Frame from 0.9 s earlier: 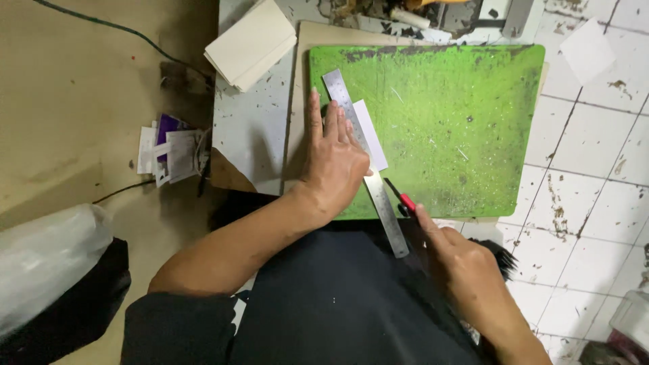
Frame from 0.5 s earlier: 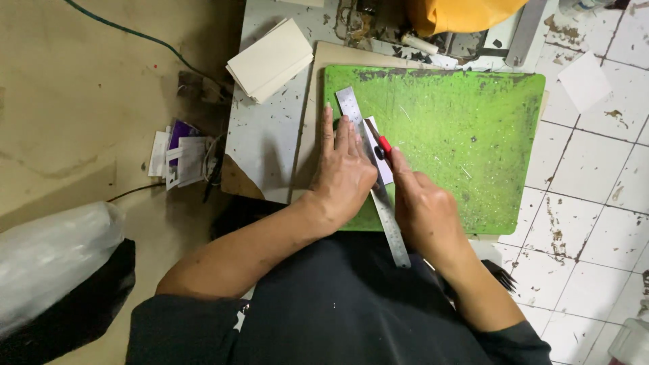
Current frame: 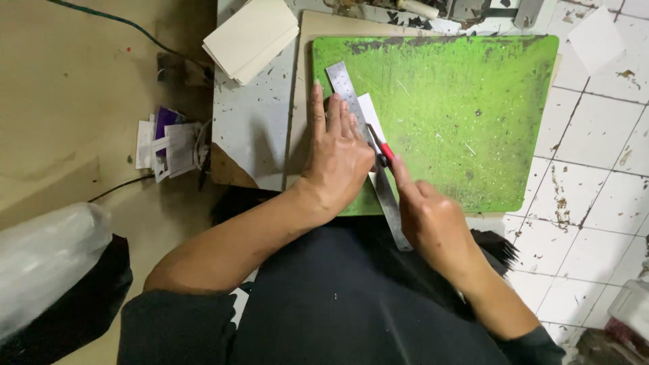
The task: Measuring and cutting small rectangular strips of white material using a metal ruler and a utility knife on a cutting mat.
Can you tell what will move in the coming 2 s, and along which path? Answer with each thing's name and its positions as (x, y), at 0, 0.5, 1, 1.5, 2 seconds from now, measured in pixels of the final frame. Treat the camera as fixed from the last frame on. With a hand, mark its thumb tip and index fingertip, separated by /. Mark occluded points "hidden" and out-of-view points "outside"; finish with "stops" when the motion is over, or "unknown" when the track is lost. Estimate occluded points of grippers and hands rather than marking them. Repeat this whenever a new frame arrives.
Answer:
red utility knife: (384, 149) (416, 170) (372, 121) (405, 202) (373, 114)
left hand: (358, 150)/(355, 121) (375, 172)/(354, 118) (362, 148)/(355, 121) (370, 169)/(352, 123) (357, 150)/(352, 118)
right hand: (409, 203)/(395, 161) (439, 232)/(436, 181) (399, 167)/(381, 133) (438, 262)/(419, 210) (405, 159)/(385, 117)

